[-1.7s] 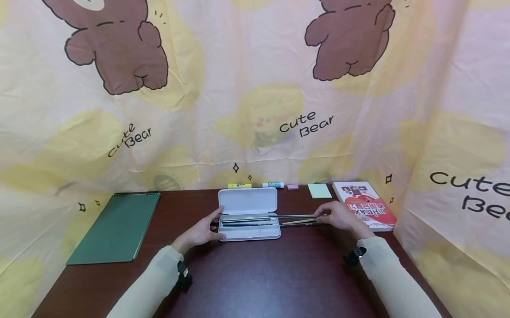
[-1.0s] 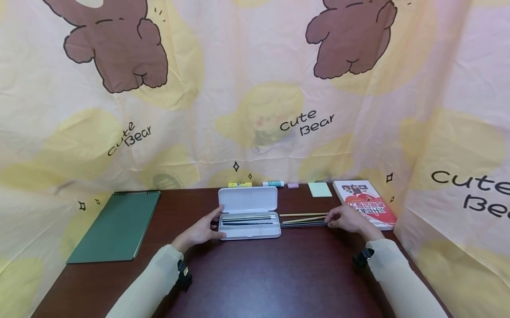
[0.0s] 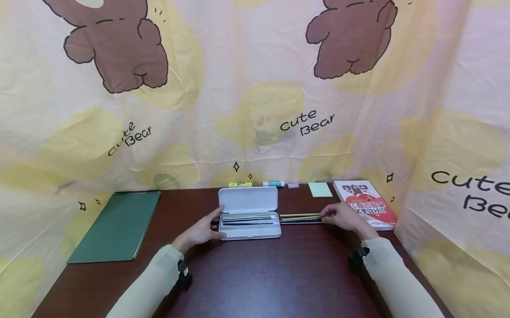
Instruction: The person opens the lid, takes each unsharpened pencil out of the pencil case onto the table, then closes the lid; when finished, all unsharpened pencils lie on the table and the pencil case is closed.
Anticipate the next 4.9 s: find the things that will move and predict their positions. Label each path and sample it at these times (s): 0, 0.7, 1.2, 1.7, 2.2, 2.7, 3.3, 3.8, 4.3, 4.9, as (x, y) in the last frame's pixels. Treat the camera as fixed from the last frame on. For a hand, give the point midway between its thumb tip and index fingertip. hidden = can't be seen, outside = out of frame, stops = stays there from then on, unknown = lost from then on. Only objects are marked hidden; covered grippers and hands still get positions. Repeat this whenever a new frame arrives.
blue pencil: (248, 223) (248, 223) (248, 223) (248, 223) (248, 224) (251, 221) (270, 220) (291, 221) (308, 223) (308, 224)
right hand: (326, 218) (297, 216) (279, 219) (273, 225) (274, 225) (277, 222) (298, 219) (319, 221) (332, 224) (331, 225)

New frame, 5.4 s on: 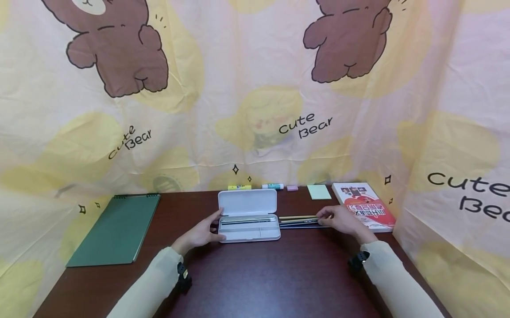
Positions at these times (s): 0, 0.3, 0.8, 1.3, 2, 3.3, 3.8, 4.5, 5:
teal pencil: (246, 223) (246, 223) (246, 223) (246, 223) (247, 223) (249, 225) (271, 222) (303, 226) (306, 227)
right hand: (322, 219) (309, 217) (284, 219) (273, 226) (272, 229) (276, 225) (298, 221) (328, 226) (331, 227)

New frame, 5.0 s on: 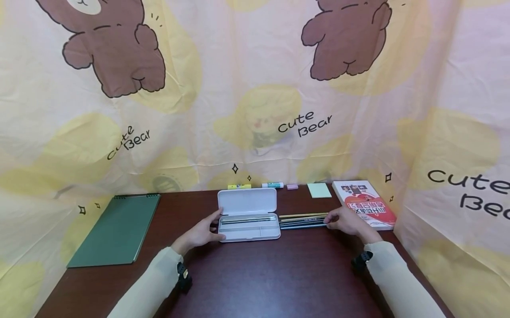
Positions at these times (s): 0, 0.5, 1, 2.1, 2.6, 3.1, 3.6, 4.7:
right hand: (331, 226) (327, 223) (313, 217) (276, 219) (273, 221) (272, 227) (272, 228) (279, 223)

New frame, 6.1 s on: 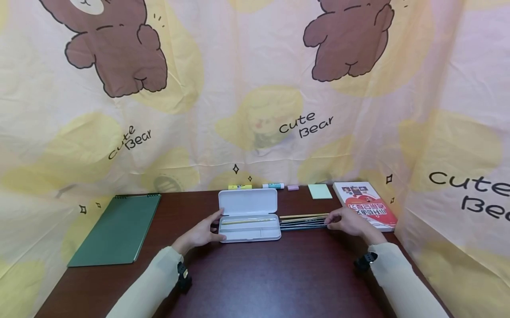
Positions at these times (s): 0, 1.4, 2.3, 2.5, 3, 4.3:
right hand: (331, 226) (321, 220) (282, 219) (277, 218) (272, 223) (272, 227)

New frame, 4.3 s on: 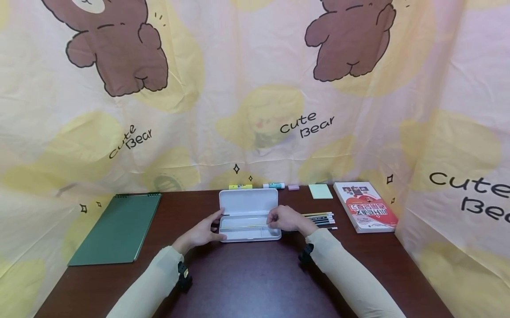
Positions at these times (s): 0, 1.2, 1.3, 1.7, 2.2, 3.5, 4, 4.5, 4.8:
yellow pencil: (247, 226) (285, 223) (290, 224) (307, 229) stops
right hand: (273, 227) (313, 223) (318, 224) (332, 227) (335, 231) (330, 225) (317, 215) (299, 207) (291, 205)

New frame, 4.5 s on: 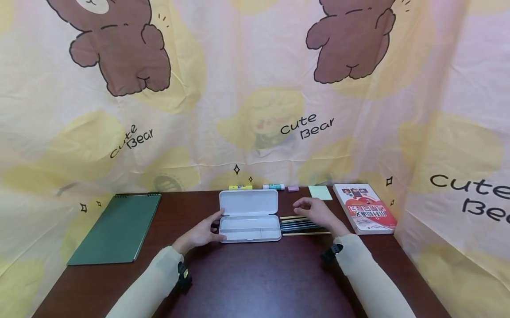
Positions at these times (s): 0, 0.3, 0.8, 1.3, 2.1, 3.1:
right hand: (299, 208) (291, 206) (283, 203) (281, 202) (285, 198) (282, 215)

